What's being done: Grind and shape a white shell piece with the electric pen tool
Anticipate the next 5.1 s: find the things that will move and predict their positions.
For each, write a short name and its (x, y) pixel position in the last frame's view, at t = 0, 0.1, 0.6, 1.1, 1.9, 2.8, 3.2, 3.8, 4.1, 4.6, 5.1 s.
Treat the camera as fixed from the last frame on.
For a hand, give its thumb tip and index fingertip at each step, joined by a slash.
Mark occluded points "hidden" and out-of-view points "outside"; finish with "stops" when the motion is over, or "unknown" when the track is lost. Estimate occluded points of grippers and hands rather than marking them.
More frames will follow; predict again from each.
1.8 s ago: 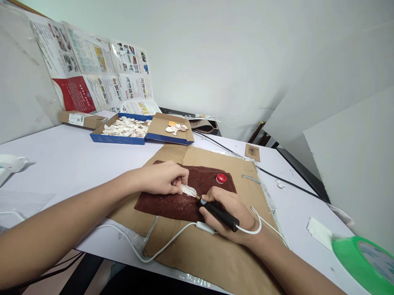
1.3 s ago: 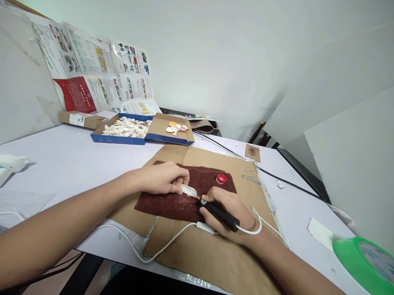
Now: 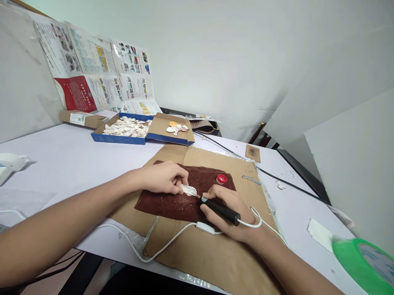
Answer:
black electric pen tool: (220, 209) (222, 206) (222, 207) (220, 208) (208, 174) (174, 181) (210, 192) (211, 170) (197, 166) (197, 163) (211, 170)
right hand: (204, 205)/(212, 207) (205, 203)/(212, 204) (205, 203)/(211, 205) (203, 204)/(210, 206) (194, 183)/(195, 185) (172, 194)/(169, 186) (196, 197)/(193, 196) (198, 179)/(197, 181) (187, 176)/(188, 179) (187, 174)/(187, 177) (198, 179)/(199, 181)

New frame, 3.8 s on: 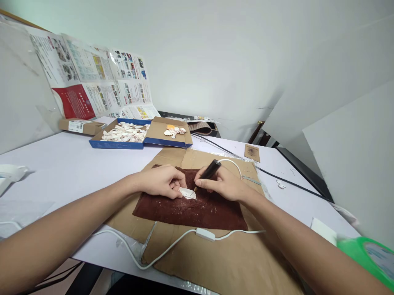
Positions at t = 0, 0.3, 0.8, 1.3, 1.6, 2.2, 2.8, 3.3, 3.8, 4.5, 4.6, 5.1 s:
white shell piece: (188, 193) (187, 194) (187, 194) (187, 193) (187, 194) (188, 194) (188, 194) (187, 193) (191, 186) (219, 170) stops
black electric pen tool: (209, 172) (194, 168) (194, 166) (209, 172) (217, 185) (219, 187) (201, 168) (192, 169) (248, 164) (255, 176) (251, 175) (246, 175)
left hand: (178, 196)/(182, 194) (177, 195)/(176, 192) (178, 196)/(181, 193) (178, 196)/(181, 194) (178, 197)/(182, 194) (178, 197)/(182, 194) (178, 196)/(182, 193) (176, 196)/(174, 192) (180, 189)/(188, 189) (213, 167)/(219, 168) (213, 167)/(220, 168) (216, 167)/(223, 168)
right hand: (196, 182)/(195, 184) (184, 179)/(186, 182) (184, 177)/(185, 180) (195, 182)/(197, 184) (202, 192)/(200, 190) (204, 193)/(201, 191) (190, 181)/(191, 182) (181, 184)/(186, 184) (222, 163)/(221, 165) (239, 171)/(236, 170) (237, 171)/(233, 171) (234, 172)/(226, 169)

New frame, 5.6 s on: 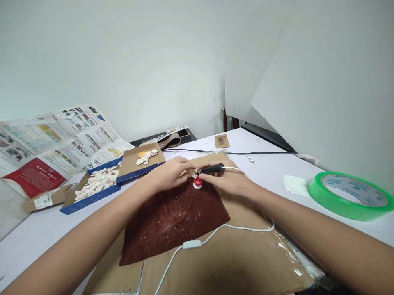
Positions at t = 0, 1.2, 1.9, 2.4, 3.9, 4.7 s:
white shell piece: (194, 174) (191, 170) (201, 167) (199, 169) stops
left hand: (188, 173)/(196, 170) (187, 170)/(190, 169) (199, 167)/(197, 170) (198, 169)/(196, 172) stops
right hand: (199, 173)/(194, 174) (204, 172)/(204, 174) (202, 175)/(201, 178) stops

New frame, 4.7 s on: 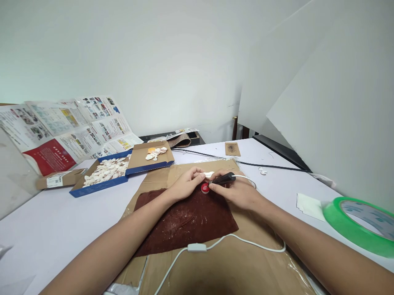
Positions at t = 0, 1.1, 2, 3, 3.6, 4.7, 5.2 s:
white shell piece: (209, 175) (199, 164) (199, 166) (203, 168) (191, 161) (180, 180) (180, 182)
black electric pen tool: (223, 179) (234, 167) (225, 170) hidden (233, 168) (223, 177) (223, 177)
left hand: (207, 174)/(205, 176) (196, 162)/(196, 167) (194, 165)/(197, 168) (198, 167)/(198, 172) (188, 160)/(190, 165) (177, 181)/(177, 182) (177, 183)/(178, 184)
right hand: (211, 184)/(210, 184) (219, 162)/(219, 162) (214, 166)/(211, 162) unknown

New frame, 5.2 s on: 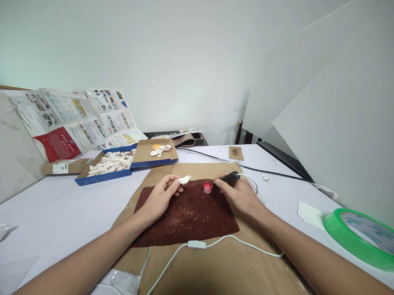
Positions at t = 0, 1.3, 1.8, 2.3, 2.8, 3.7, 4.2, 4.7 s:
white shell piece: (185, 179) (185, 182) (186, 183) (187, 184) (187, 185) (189, 201) (189, 208) (189, 208)
black electric pen tool: (227, 179) (228, 178) (227, 179) (226, 179) (226, 179) (226, 195) (216, 210) (219, 214)
left hand: (182, 180)/(181, 181) (183, 181)/(183, 182) (185, 183)/(184, 184) (185, 183)/(184, 185) (185, 183)/(184, 186) (186, 203)/(191, 197) (178, 211)/(187, 208) (179, 213)/(189, 209)
right hand: (216, 178)/(214, 184) (217, 178)/(215, 183) (216, 178)/(212, 182) (216, 178)/(212, 181) (215, 178)/(211, 181) (208, 195)/(209, 192) (199, 212)/(199, 209) (199, 215)/(202, 211)

